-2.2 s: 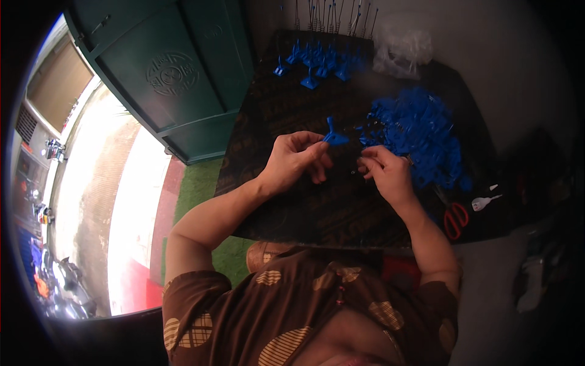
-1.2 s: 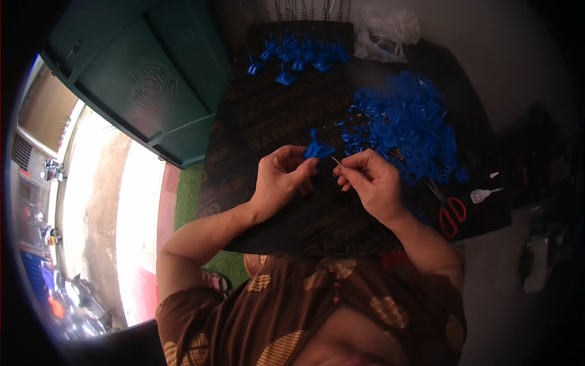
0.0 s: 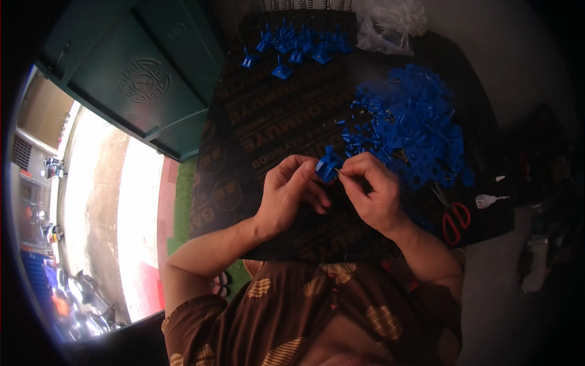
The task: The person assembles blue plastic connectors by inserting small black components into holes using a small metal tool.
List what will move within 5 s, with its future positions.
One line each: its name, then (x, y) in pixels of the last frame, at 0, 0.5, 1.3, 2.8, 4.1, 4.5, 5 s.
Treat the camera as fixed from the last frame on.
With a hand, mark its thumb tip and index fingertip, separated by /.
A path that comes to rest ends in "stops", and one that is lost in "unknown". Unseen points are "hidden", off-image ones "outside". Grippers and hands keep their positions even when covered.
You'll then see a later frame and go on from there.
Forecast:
left hand: (313, 164)/(319, 165) (313, 167)/(315, 157) (322, 179)/(316, 155) (320, 189)/(309, 156) (328, 196)/(318, 154) (313, 171)/(311, 152) (318, 177)/(317, 163)
right hand: (345, 173)/(348, 173) (342, 171)/(343, 168) (344, 163)/(342, 166) (345, 171)/(346, 171) (343, 171)/(334, 172) (339, 175)/(337, 175) (339, 170)/(339, 174)

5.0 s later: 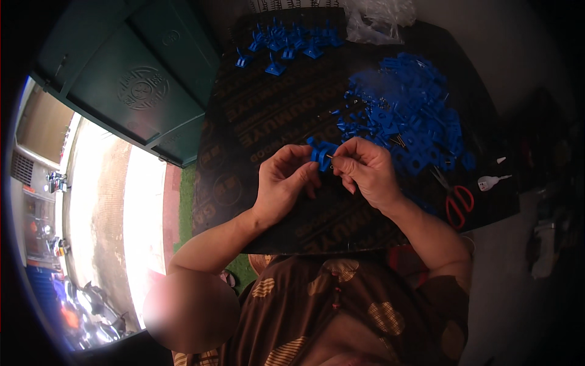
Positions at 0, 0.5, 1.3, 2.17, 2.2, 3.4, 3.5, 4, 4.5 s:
right hand: (336, 158)/(336, 161) (330, 171)/(335, 166) stops

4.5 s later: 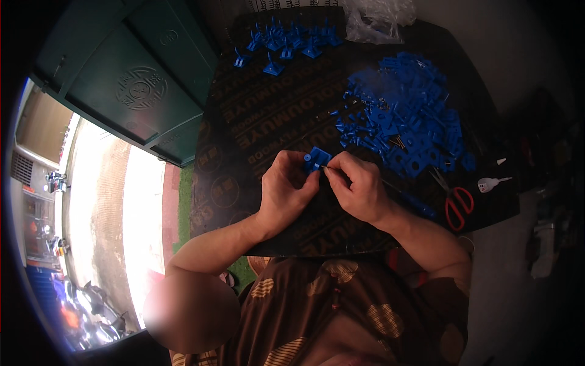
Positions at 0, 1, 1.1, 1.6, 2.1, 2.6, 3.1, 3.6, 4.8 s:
left hand: (317, 173)/(305, 159) (314, 170)/(304, 158) (315, 171)/(304, 157) (315, 171)/(304, 157) (312, 169)/(305, 158) (307, 164)/(305, 156) (307, 162)/(304, 157) (303, 155)/(303, 152) (307, 161)/(303, 155)

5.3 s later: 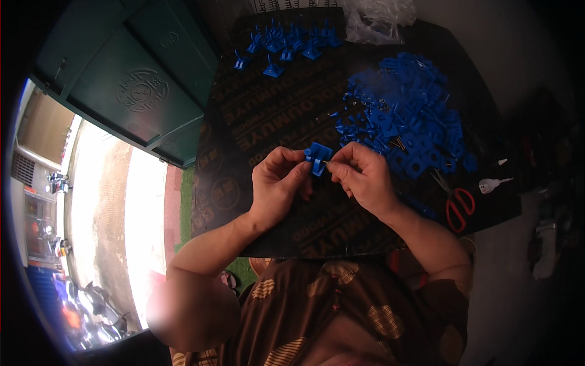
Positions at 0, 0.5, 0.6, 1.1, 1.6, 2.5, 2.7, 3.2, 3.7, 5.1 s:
right hand: (331, 166)/(335, 167) (333, 165)/(334, 163) (334, 167)/(333, 161) (330, 171)/(333, 166) (328, 166)/(334, 168) (328, 167)/(332, 164) (328, 167)/(332, 165) (331, 166)/(335, 161) (329, 169)/(333, 166) (341, 166)/(346, 162)

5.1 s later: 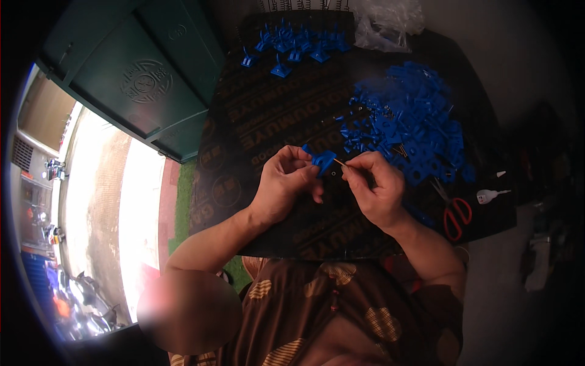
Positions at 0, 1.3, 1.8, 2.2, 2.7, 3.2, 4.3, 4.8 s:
blue plastic connector: (322, 160) (323, 162) (323, 163) (324, 161) (328, 157) (325, 156) (333, 165) (338, 175)
thin metal pin: (340, 163) (352, 163) hidden hidden hidden hidden hidden hidden
left hand: (315, 167)/(310, 159) (315, 167)/(313, 160) (314, 165)/(312, 159) (314, 165)/(316, 157) (313, 164)/(318, 156) (313, 161)/(313, 153) (321, 172)/(324, 161) (329, 182)/(329, 170)
right hand: (345, 170)/(350, 167) (360, 157)/(359, 156) (337, 171)/(337, 156) (339, 170)/(341, 158) (343, 164)/(345, 157) (342, 164)/(343, 155) (355, 150)/(346, 144) (349, 158)/(342, 153)

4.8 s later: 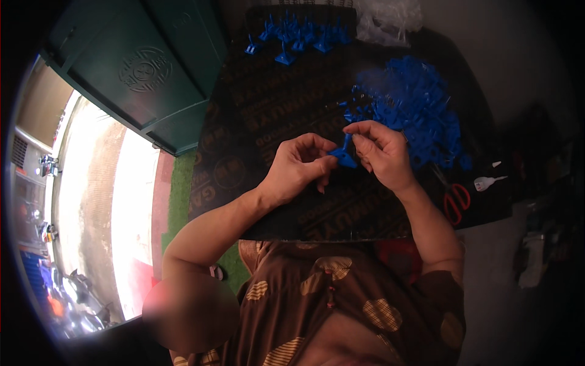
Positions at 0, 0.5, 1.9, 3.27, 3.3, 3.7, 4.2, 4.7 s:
blue plastic connector: (344, 155) (345, 157) (343, 158) (344, 156) (345, 156) (345, 155) (344, 156) (331, 138)
left hand: (335, 161)/(335, 150) (334, 162)/(335, 153) (333, 160)/(335, 153) (330, 153)/(335, 149) (330, 154)/(335, 150) (330, 154)/(333, 150) (330, 154)/(333, 151) (316, 139)/(317, 134)

